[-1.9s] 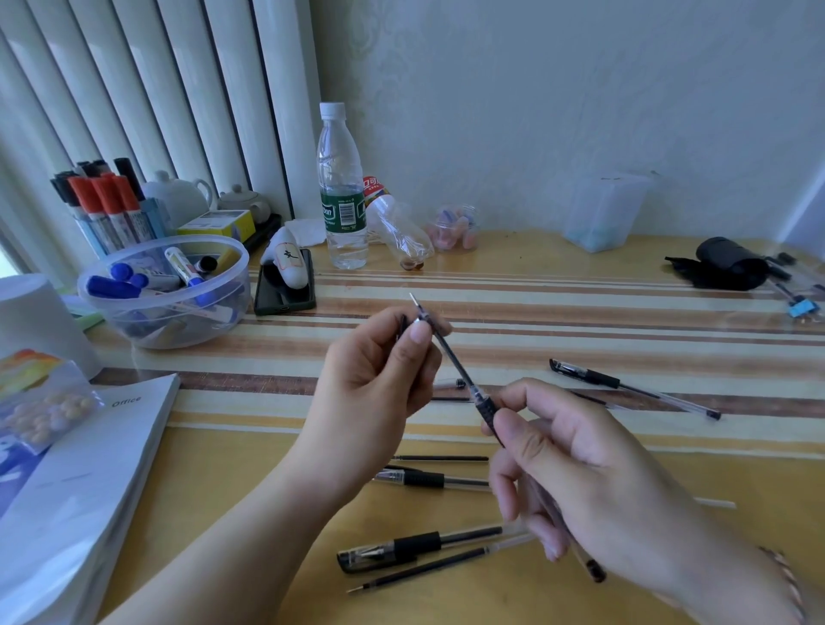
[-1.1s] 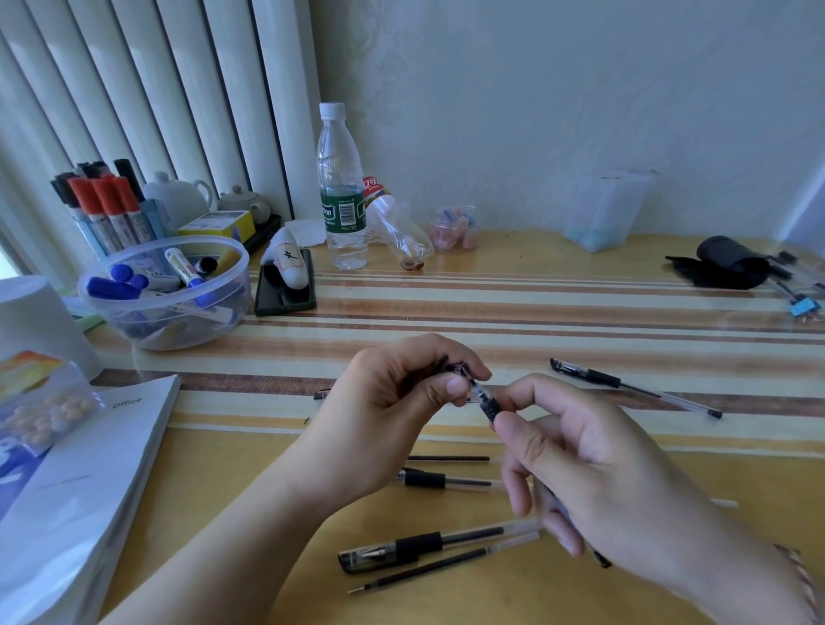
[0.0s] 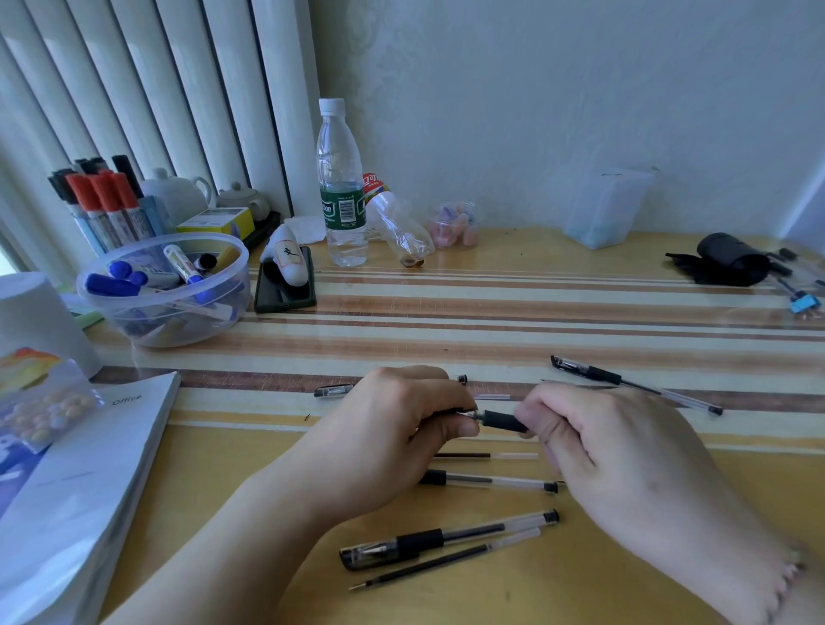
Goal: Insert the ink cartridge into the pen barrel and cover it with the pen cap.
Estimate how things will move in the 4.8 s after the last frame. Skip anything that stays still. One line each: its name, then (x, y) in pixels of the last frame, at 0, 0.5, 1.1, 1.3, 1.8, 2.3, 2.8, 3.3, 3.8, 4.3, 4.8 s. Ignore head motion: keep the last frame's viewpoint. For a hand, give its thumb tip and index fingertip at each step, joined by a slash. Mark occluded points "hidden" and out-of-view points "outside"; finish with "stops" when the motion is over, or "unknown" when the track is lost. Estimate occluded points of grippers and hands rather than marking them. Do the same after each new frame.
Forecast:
clear pen barrel with black grip: (528, 427) (518, 445) (538, 424) (560, 392) (569, 393) (556, 401) (601, 389) (652, 448) (673, 445) stops
clear pen cap with black clip: hidden hidden hidden (419, 366) (438, 378) (452, 394) (512, 381) (586, 452) stops
clear pen barrel with black grip: hidden hidden hidden hidden hidden hidden hidden (411, 383) (447, 360) (491, 425) (521, 396)
left hand: (477, 413)/(475, 419) (473, 421)/(450, 444) (464, 395)/(488, 362) (408, 377)/(436, 340) (452, 385)/(456, 372) (466, 397)/(472, 389) (481, 395)/(476, 355) (375, 373)/(382, 369) (410, 360)/(421, 365) (479, 420)/(465, 430) (455, 381)/(431, 413)
right hand: (516, 408)/(540, 451) (509, 429)/(531, 479) (525, 402)/(509, 455) (538, 396)/(507, 385) (534, 403)/(526, 387) (529, 417)/(515, 397) (569, 400)/(548, 376) (633, 475)/(622, 448) (562, 350)/(553, 329) (504, 417)/(497, 436) (527, 390)/(510, 412)

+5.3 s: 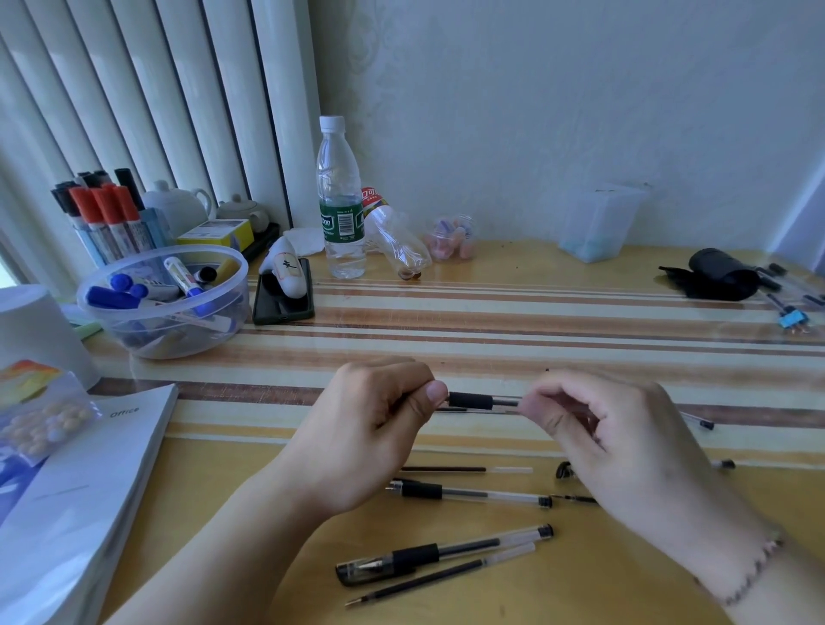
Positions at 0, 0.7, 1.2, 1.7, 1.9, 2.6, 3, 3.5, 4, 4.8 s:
clear pen barrel with black grip: (516, 403) (534, 405) (624, 348) (606, 391) (614, 379) (516, 416) (581, 352) (550, 392) (532, 397) (534, 408)
clear pen cap with black clip: hidden (389, 391) (348, 359) (357, 376) hidden hidden hidden hidden hidden hidden
black ink cartridge: hidden hidden (444, 348) (515, 371) (520, 362) (451, 415) (457, 410) (462, 384) (448, 413) (445, 409)
black ink cartridge: (444, 411) (444, 411) (444, 411) (444, 411) (442, 409) (420, 370) (429, 374) (423, 364) (428, 362) (437, 378)
left hand: (442, 375)/(406, 419) (442, 367)/(428, 417) (383, 343)/(391, 365) (403, 360)/(410, 366) (419, 399)/(417, 397) (370, 350)/(379, 356) (373, 365)/(388, 372) (372, 359)/(388, 369) (372, 358)/(388, 367) (383, 371)/(396, 379)
right hand: (514, 409)/(517, 416) (512, 410)/(510, 388) (594, 362)/(604, 356) (552, 386)/(548, 387) (562, 371)/(558, 380) (484, 412)/(476, 406) (563, 339)/(537, 352) (512, 399)/(505, 377) (504, 395)/(504, 393) (495, 406)/(491, 391)

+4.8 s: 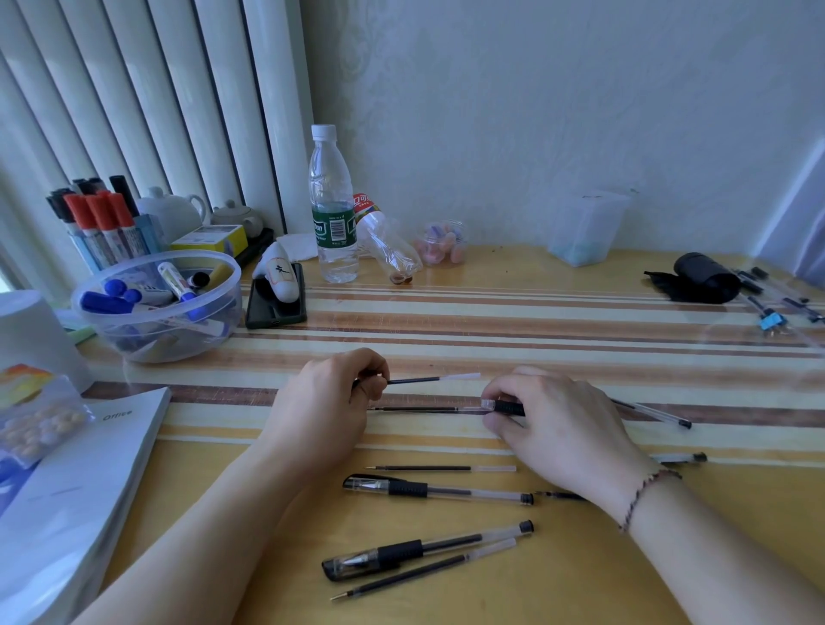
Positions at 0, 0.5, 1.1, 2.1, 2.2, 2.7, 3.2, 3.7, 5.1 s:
clear pen barrel with black grip: (518, 408) (517, 409) (528, 385) (566, 376) (566, 375) (514, 388) (497, 404) (504, 416) (520, 397)
clear pen cap with black clip: hidden hidden hidden hidden hidden (370, 386) (383, 397) (393, 404) (417, 381)
black ink cartridge: (419, 379) (417, 378) (427, 378) (543, 251) (558, 257) (459, 367) hidden hidden hidden
left hand: (372, 373)/(384, 381) (369, 374)/(384, 380) (378, 374)/(391, 383) (384, 345)/(390, 338) (398, 355)/(400, 346) (432, 380)/(429, 372) (440, 397)/(441, 391) (443, 399)/(441, 394) (400, 396)/(424, 375)
right hand: (480, 407)/(477, 392) (479, 409)/(476, 391) (492, 372)/(478, 378) (557, 316)/(529, 324) (560, 313)/(527, 321) (477, 384)/(459, 358) (463, 402)/(446, 380) (454, 418)/(467, 407) (489, 407)/(485, 392)

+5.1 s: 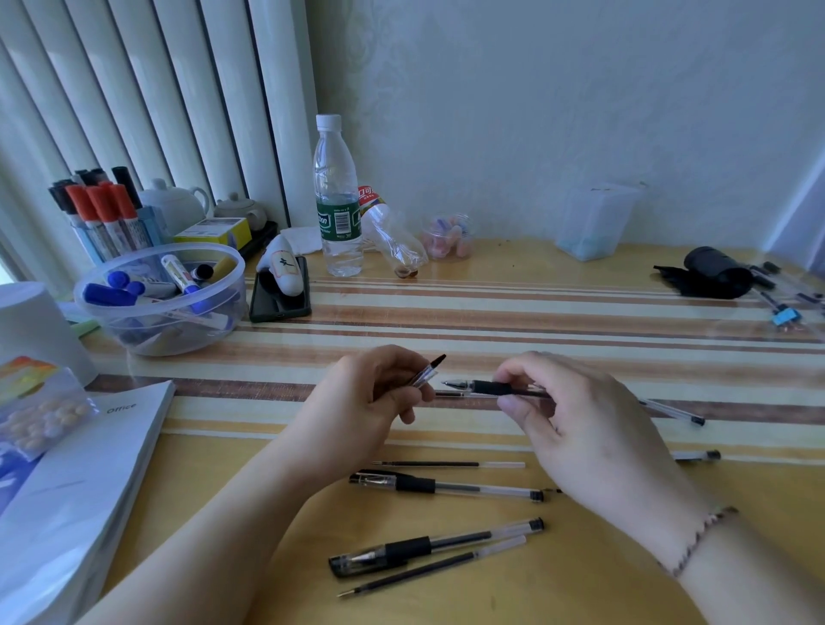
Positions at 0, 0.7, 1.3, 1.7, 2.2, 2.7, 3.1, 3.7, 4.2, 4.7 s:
clear pen barrel with black grip: (531, 392) (540, 383) (518, 395) (496, 410) (376, 370) (388, 383) (388, 383) (388, 383) hidden hidden
clear pen cap with black clip: (424, 375) (430, 372) (442, 390) (431, 414) (386, 410) (341, 406) (304, 403) stops
clear pen barrel with black grip: (651, 405) (651, 405) (651, 405) (651, 405) (625, 393) (574, 367) (484, 419) (501, 407) (513, 394) (519, 396)
clear pen cap with black clip: hidden hidden hidden hidden (558, 375) (510, 356) hidden hidden hidden (398, 390)
left hand: (406, 390)/(431, 369) (426, 377)/(442, 363) (437, 394)/(456, 375) (461, 421)/(483, 400) (346, 371)/(364, 358) (428, 371)/(417, 326) (484, 422)/(478, 428) (457, 397)/(434, 426) (444, 365)/(396, 419) (449, 368)/(443, 422)
right hand: (498, 402)/(494, 387) (517, 394)/(508, 377) (497, 408)/(485, 388) (486, 425)/(471, 403) (608, 382)/(606, 380) (562, 370)/(560, 369) (477, 418)/(478, 440) (496, 405)/(482, 416) (481, 400)/(484, 383) (475, 410)/(492, 392)

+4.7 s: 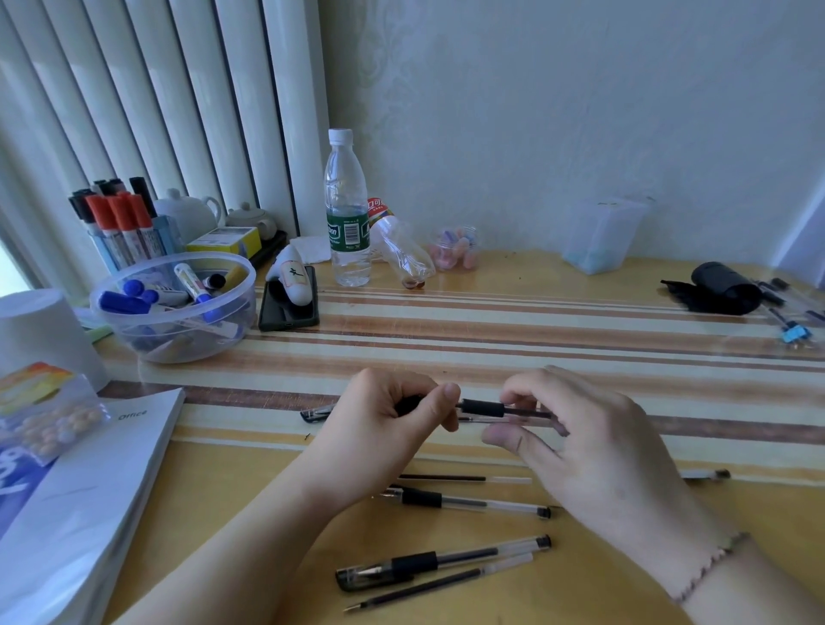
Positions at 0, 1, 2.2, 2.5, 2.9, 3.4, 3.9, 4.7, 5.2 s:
clear pen barrel with black grip: (528, 414) (615, 408) (658, 390) (657, 388) (600, 413) (603, 418) (619, 398) (614, 384) (539, 435)
clear pen cap with black clip: (407, 405) (396, 387) (389, 396) (396, 401) (398, 398) (398, 399) (400, 403) (383, 387) (433, 436)
black ink cartridge: hidden (492, 390) (599, 388) (601, 385) (595, 386) (584, 386) (567, 387) stops
black ink cartridge: (598, 409) (598, 409) (598, 409) (594, 396) (512, 407) (513, 412) (482, 409) (482, 377) hidden
left hand: (457, 382)/(451, 437) (434, 372)/(440, 403) (436, 380)/(442, 390) (444, 391)/(451, 401) (456, 400)/(465, 391) (454, 395)/(464, 396) (450, 399)/(453, 419) (425, 376)/(433, 392) (488, 433)/(487, 423)
right hand: (483, 425)/(500, 408) (542, 397)/(534, 381) (611, 393)/(624, 408) (615, 389)/(629, 406) (533, 415)/(537, 416) (541, 422)/(544, 431) (542, 408)/(541, 383) (578, 376)/(553, 362) (504, 454)/(508, 438)

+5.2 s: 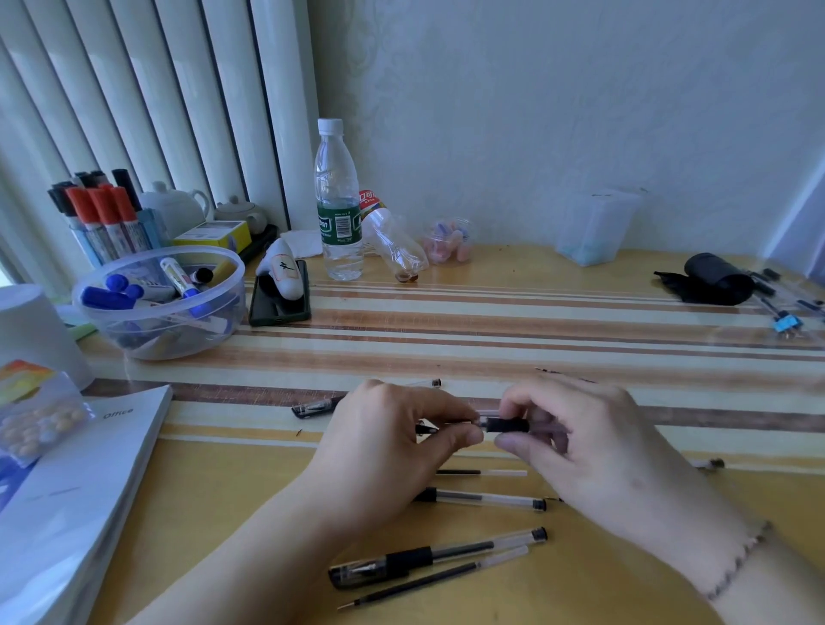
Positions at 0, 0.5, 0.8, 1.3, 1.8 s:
clear pen barrel with black grip: (535, 427) (536, 431) (536, 434) (528, 414) (550, 398)
clear pen cap with black clip: (427, 429) (420, 419) (419, 417) (415, 408) (432, 403)
left hand: (482, 425)/(481, 416) (473, 421)/(474, 407) (473, 421)/(471, 408) (477, 418)/(474, 401) (428, 404)/(454, 390)
right hand: (499, 446)/(503, 430) (486, 445)/(492, 430) (487, 458)/(501, 438) (510, 408)/(511, 429) (524, 418)/(521, 397)

